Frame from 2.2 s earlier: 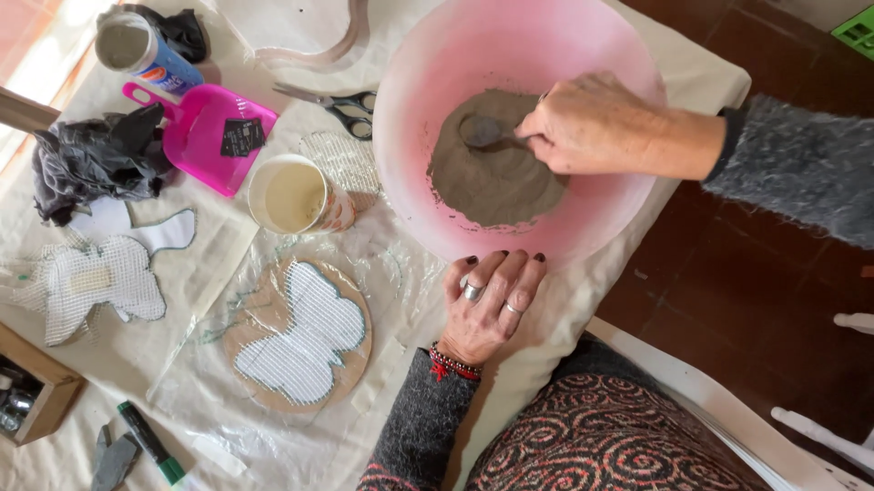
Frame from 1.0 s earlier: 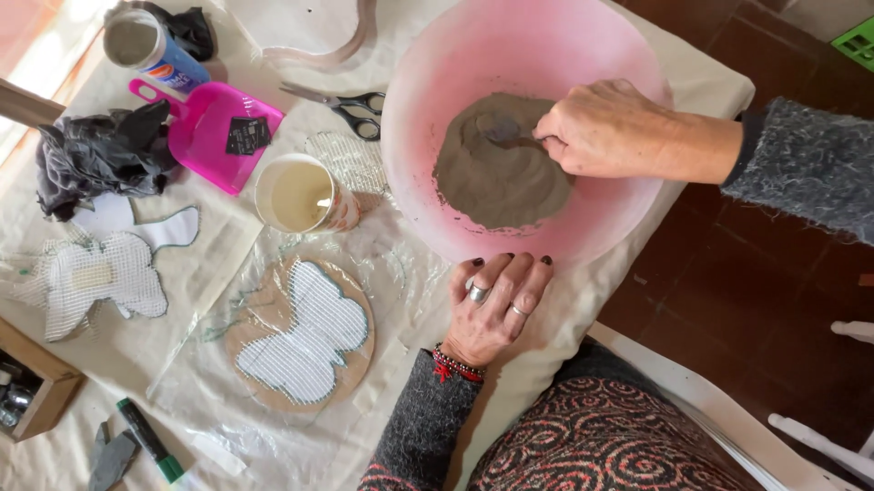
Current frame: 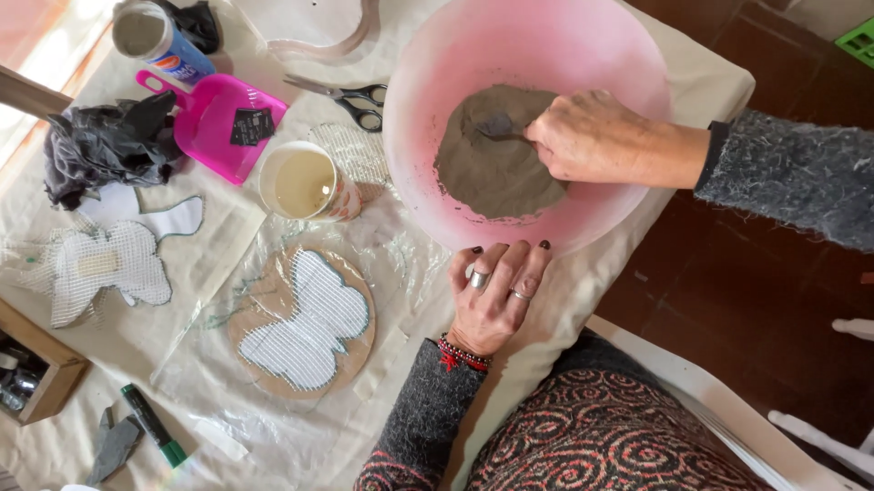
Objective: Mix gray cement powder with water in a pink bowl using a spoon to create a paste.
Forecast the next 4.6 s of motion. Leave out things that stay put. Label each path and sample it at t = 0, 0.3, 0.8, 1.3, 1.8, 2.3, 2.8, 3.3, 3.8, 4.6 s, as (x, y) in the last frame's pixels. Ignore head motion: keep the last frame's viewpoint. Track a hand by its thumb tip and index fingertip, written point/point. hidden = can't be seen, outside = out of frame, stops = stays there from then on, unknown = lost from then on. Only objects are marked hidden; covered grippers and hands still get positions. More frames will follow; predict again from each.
metal spoon with dark handle: (503, 128) (509, 136) (527, 120) (519, 129) (519, 109) (539, 124) (526, 122) (532, 96) (537, 130) (536, 93)
right hand: (549, 146)/(551, 151) (559, 154)/(567, 162) (579, 111)/(559, 102) (572, 135)/(564, 133) (563, 107)/(551, 94) (577, 125)/(575, 118) (582, 124)/(582, 125) (590, 85)/(584, 82) (579, 131)/(587, 129) (577, 74)/(563, 68)

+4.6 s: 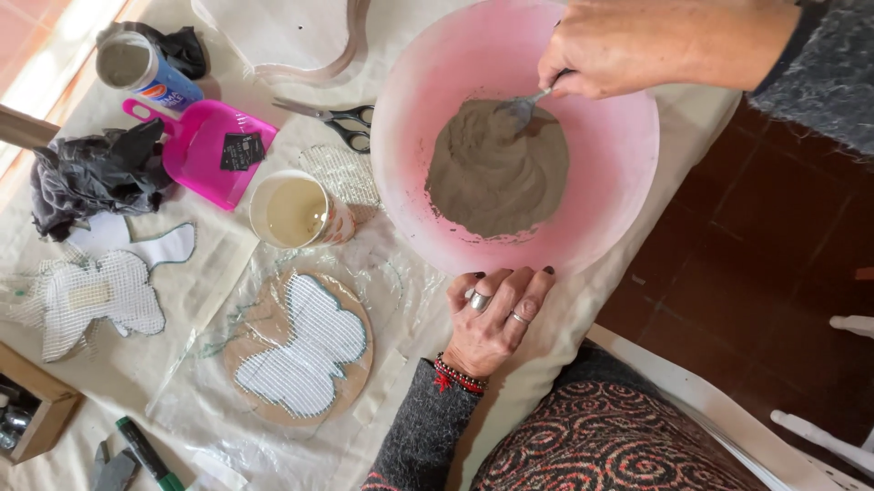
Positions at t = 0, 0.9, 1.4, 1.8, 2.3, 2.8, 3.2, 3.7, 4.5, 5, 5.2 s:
metal spoon with dark handle: (524, 106) (520, 135) (519, 137) (500, 129) (533, 182) (524, 154) (539, 121) (527, 157) (499, 134) (509, 129) (513, 99)
right hand: (564, 87)/(550, 82) (561, 132)/(568, 129) (561, 127)/(556, 120) (538, 122)/(539, 114) (564, 185)/(573, 180) (563, 157)/(567, 155) (594, 126)/(595, 133) (568, 161)/(580, 163) (545, 138)/(543, 130) (566, 111)/(564, 116) (573, 101)/(555, 95)

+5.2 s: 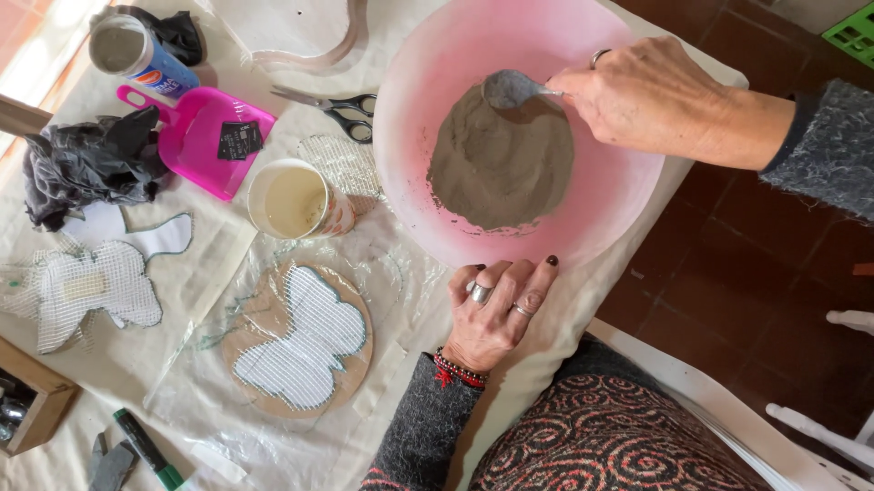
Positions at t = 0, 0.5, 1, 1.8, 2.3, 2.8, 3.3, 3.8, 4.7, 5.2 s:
metal spoon with dark handle: (516, 90) (517, 123) (513, 133) (522, 124) (518, 100) (509, 127) (520, 129) (503, 131) (504, 128) (511, 141)
right hand: (578, 92)/(559, 86) (575, 130)/(547, 124) (560, 135)/(537, 130) (572, 135)/(539, 132) (569, 97)/(549, 92) (557, 133)/(535, 133) (568, 124)/(549, 128) (553, 137)/(523, 137) (550, 135)/(532, 132) (558, 131)/(539, 133)

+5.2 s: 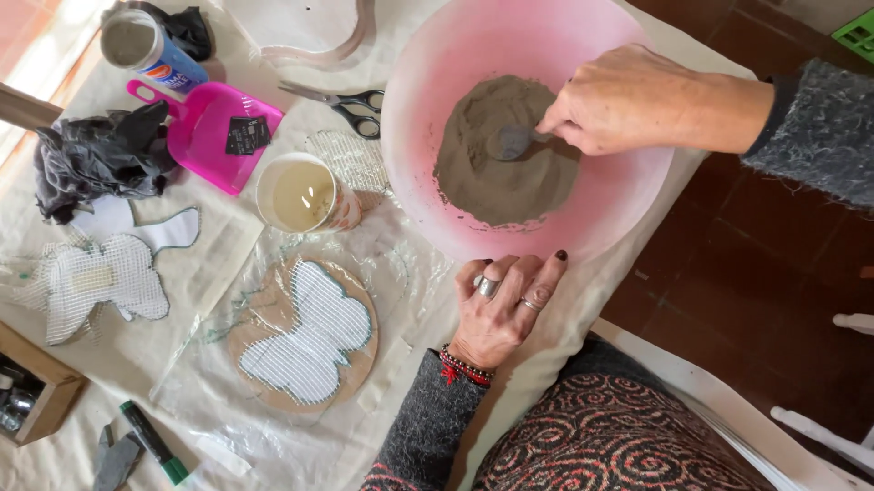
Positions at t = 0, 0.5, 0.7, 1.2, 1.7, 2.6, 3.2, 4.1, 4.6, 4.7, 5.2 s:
metal spoon with dark handle: (520, 139) (517, 140) (502, 128) (514, 149) (514, 136) (517, 141) (508, 173) (502, 141) (522, 115) (501, 139) (489, 164)
right hand: (568, 130)/(548, 132) (562, 139)/(546, 137) (544, 133)/(528, 131) (555, 150)/(536, 153) (556, 138)/(544, 138) (546, 149)/(538, 147) (557, 158)/(542, 157) (547, 134)/(535, 131) (568, 103)/(552, 104) (550, 124)/(540, 120) (540, 145)/(527, 145)

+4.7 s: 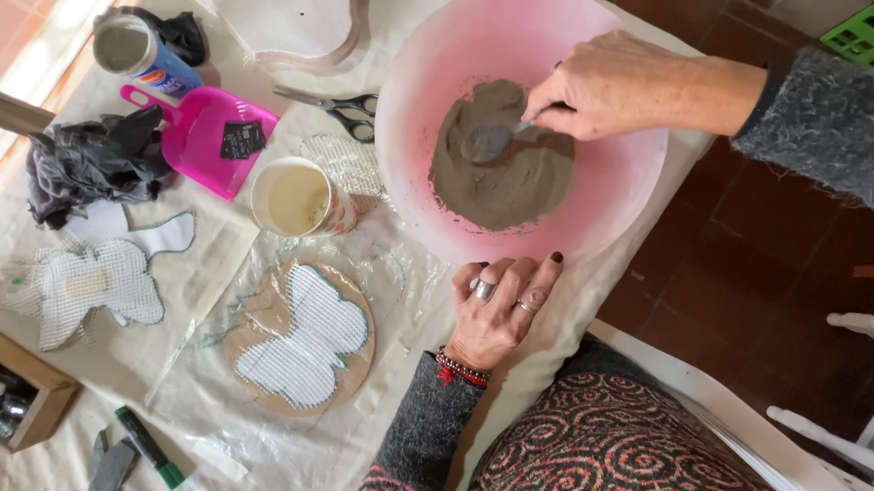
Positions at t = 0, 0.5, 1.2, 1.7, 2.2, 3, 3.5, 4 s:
metal spoon with dark handle: (496, 139) (485, 165) (479, 142) (543, 156) (534, 160) (578, 138) (503, 200) (522, 142)
right hand: (544, 124)/(534, 120) (535, 145)/(522, 145) (529, 122)/(517, 121) (583, 129)/(574, 125) (562, 132)/(552, 131) (628, 102)/(611, 112) (531, 191)/(523, 192) (576, 135)/(558, 138)

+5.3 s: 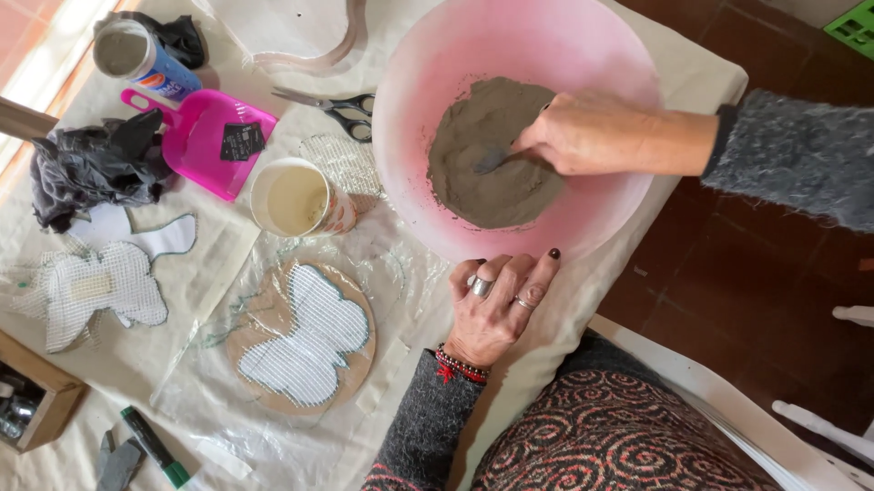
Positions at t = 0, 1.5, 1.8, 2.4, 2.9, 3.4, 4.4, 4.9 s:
metal spoon with dark handle: (497, 160) (559, 160) (519, 138) (523, 81) (520, 153) (517, 95) (508, 188) (541, 153)
right hand: (540, 151)/(518, 151) (593, 121)/(574, 127) (559, 105)/(537, 108) (579, 84)/(578, 83) (550, 134)/(536, 128) (580, 91)/(578, 88) (542, 165)/(533, 162) (581, 132)/(570, 129)

